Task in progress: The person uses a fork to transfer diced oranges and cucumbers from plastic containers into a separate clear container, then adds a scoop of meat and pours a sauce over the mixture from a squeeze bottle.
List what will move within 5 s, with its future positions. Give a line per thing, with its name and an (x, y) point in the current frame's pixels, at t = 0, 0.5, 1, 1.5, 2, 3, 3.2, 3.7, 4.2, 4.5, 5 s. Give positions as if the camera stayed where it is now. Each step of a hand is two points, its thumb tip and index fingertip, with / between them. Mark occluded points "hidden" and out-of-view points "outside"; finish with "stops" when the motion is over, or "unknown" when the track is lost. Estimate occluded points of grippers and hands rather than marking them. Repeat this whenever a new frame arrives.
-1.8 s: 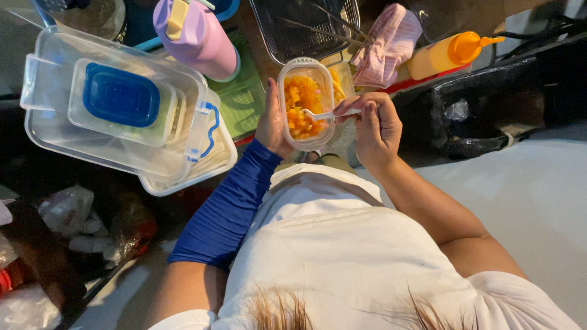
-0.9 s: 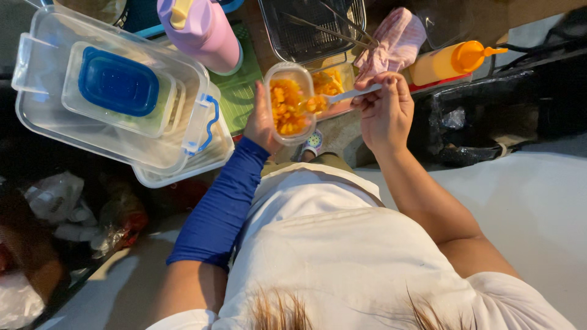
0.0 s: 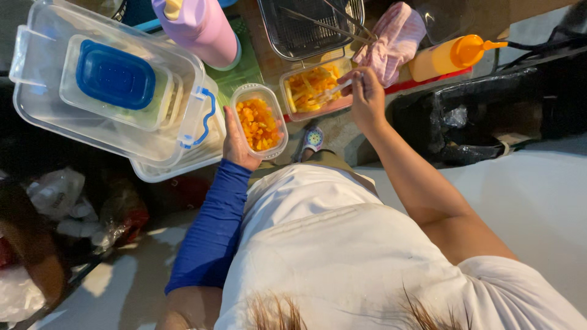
small clear tub of diced orange pieces: (259, 121) (284, 108) (297, 103) (277, 97) (262, 103) (263, 104) (261, 106) (258, 104) (259, 107) (262, 109) (266, 108)
white plastic fork: (334, 90) (318, 97) (318, 107) (341, 90) (347, 90) (309, 95) (309, 95) (317, 82) (337, 78) (349, 98) (368, 84)
left hand: (223, 108)/(259, 103) (249, 89)/(287, 87) (262, 80)/(300, 80) (244, 80)/(276, 76) (226, 89)/(257, 83) (228, 91)/(260, 85) (226, 93)/(257, 87) (223, 92)/(256, 87) (225, 93)/(255, 88) (228, 93)/(258, 88) (233, 92)/(263, 88)
right hand: (354, 73)/(348, 76) (352, 88)/(343, 87) (355, 90)/(342, 93) (383, 76)/(373, 77) (373, 78)/(364, 80) (317, 108)/(310, 99) (328, 113)/(321, 109) (342, 105)/(334, 102) (365, 88)/(356, 83) (361, 92)/(356, 90) (398, 72)/(390, 76)

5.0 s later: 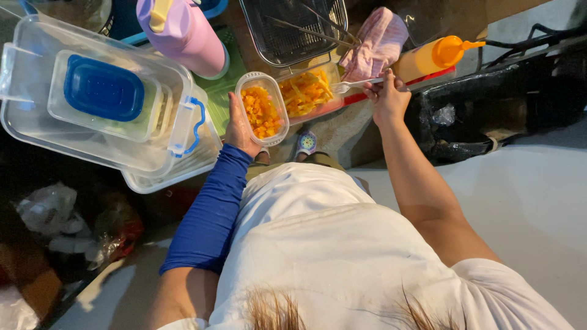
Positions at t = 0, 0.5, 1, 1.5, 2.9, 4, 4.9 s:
small clear tub of diced orange pieces: (261, 109) (262, 108) (262, 110) (265, 107) (64, 149) (117, 115) (125, 110)
white plastic fork: (361, 83) (366, 85) (343, 93) (338, 78) (145, 51) outside (44, 56)
small blue lid: (104, 88) (104, 88) (104, 88) (104, 88) (14, 87) outside outside
left hand: (228, 94)/(258, 90) (229, 94)/(259, 90) (228, 96)/(257, 92) (230, 94)/(261, 87) outside outside/(45, 106) outside/(42, 100)
right hand: (390, 71)/(383, 75) (404, 72)/(395, 77) (363, 88)/(357, 87) (386, 69)/(370, 67) (111, 96)/(114, 97) (4, 133)/(27, 130) (35, 94)/(42, 62)

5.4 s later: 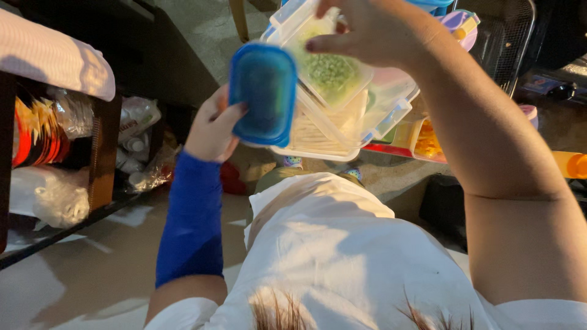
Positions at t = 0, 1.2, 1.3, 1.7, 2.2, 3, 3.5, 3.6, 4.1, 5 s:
small clear tub of diced orange pieces: (261, 99) (294, 132) stops
white plastic fork: hidden (436, 60) (437, 66) (408, 89) (336, 82) hidden hidden hidden hidden (530, 157)
small blue lid: (262, 93) (285, 130) stops
clear container of diced cucumber: (330, 72) (346, 36) (340, 38) (266, 68) (216, 96) (186, 112) (192, 133) (201, 128) (253, 100) (452, 138)
clear rectangular lid: (330, 66) (343, 31) (338, 33) (262, 65) (202, 91) (87, 66) (321, 35) (335, 50) (336, 67) (336, 67)
left hand: (243, 109)/(249, 81) (283, 109)/(282, 89) (279, 103)/(292, 73) (227, 98)/(260, 58) (184, 126)/(209, 80) (152, 136)/(175, 99) (127, 138)/(160, 93) (138, 133)/(174, 89) (200, 103)/(244, 70) (424, 115)/(457, 116)
right hand: (315, 52)/(327, 19) (347, 100)/(359, 91) (345, 113)/(358, 102) (310, 156)/(305, 116) (252, 146)/(247, 128) (131, 62)/(140, 48) outside (386, 11)/(384, 24) (413, 65)/(417, 60) (561, 163)/(542, 166)

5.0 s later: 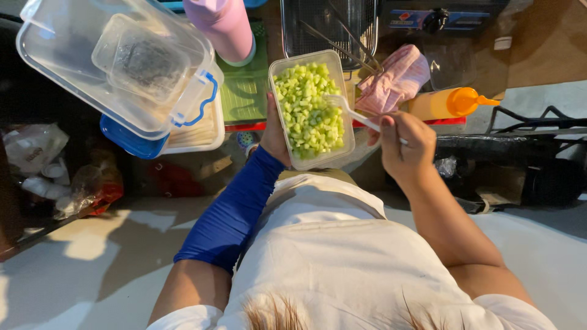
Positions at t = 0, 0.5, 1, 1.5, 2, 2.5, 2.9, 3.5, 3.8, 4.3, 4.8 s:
white plastic fork: (360, 117) (331, 111) (314, 102) (318, 117) (315, 109) (323, 103) (337, 96) (308, 98) (318, 101) (321, 112) (325, 113)
clear container of diced cucumber: (311, 110) (293, 99) (276, 98) (275, 96) (265, 100) (254, 115) (257, 115) (278, 96) (273, 91) (269, 91) (264, 93)
left hand: (268, 92)/(310, 85) (258, 98)/(290, 91) (242, 96)/(266, 85) (244, 98)/(267, 84) (234, 104)/(259, 90) (219, 121)/(244, 102) (226, 118)/(252, 103) (249, 97)/(273, 86) (246, 93)/(269, 80) (242, 94)/(263, 79) (236, 97)/(254, 81)
right hand: (384, 117)/(375, 124) (348, 116)/(344, 109) (334, 118)/(325, 105) (325, 121)/(318, 114) (333, 118)/(327, 111) (343, 111)/(336, 101) (358, 111)/(349, 101) (332, 105)/(323, 98) (343, 109)/(334, 102) (346, 120)/(332, 111) (354, 122)/(338, 111)

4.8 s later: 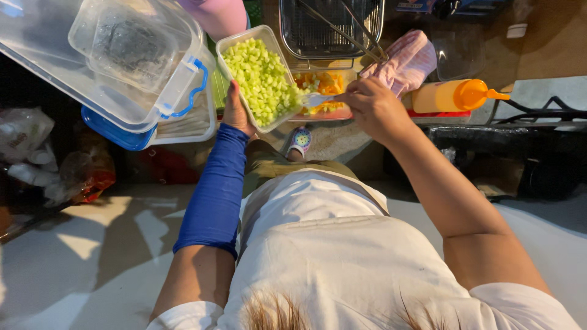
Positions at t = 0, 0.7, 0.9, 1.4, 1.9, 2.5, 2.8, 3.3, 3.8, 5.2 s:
white plastic fork: (323, 99) (331, 89) (338, 90) (334, 90) (313, 93) (326, 89) (312, 93) (333, 92) (326, 87) (306, 92)
clear container of diced cucumber: (260, 79) (253, 106) (255, 109) (271, 100) (279, 82) (257, 68) (259, 77) (250, 78) (245, 119) (250, 74)
left hand: (230, 83)/(249, 66) (216, 110)/(240, 91) (218, 113)/(242, 93) (237, 100)/(263, 89) (249, 82)/(274, 71) (225, 72)/(249, 57) (226, 78)/(250, 64) (220, 90)/(242, 70) (204, 125)/(233, 98) (224, 83)/(247, 68)
right hand: (352, 109)/(337, 98) (349, 100)/(341, 93) (359, 98)/(352, 91) (364, 106)/(354, 97) (338, 104)/(328, 95) (351, 101)/(342, 93) (335, 103)/(325, 95) (361, 107)/(352, 99) (344, 98)/(337, 92) (334, 99)/(322, 92)

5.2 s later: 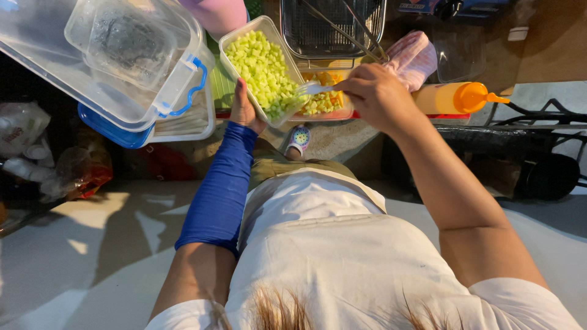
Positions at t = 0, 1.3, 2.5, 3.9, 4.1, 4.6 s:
white plastic fork: (321, 89) (359, 83) (319, 109) (330, 101) (338, 87) (346, 89)
clear container of diced cucumber: (263, 71) (252, 120) (293, 93) (253, 131) (254, 125) (258, 118)
left hand: (238, 79)/(259, 65) (213, 128)/(240, 102) (254, 93)/(294, 83) (216, 133)/(243, 114) (217, 128)/(245, 111) (221, 119)/(253, 100)
right hand: (349, 97)/(337, 89) (372, 92)/(366, 85) (336, 114)/(327, 106) (348, 103)/(342, 97) (354, 95)/(350, 89) (366, 96)/(361, 89)

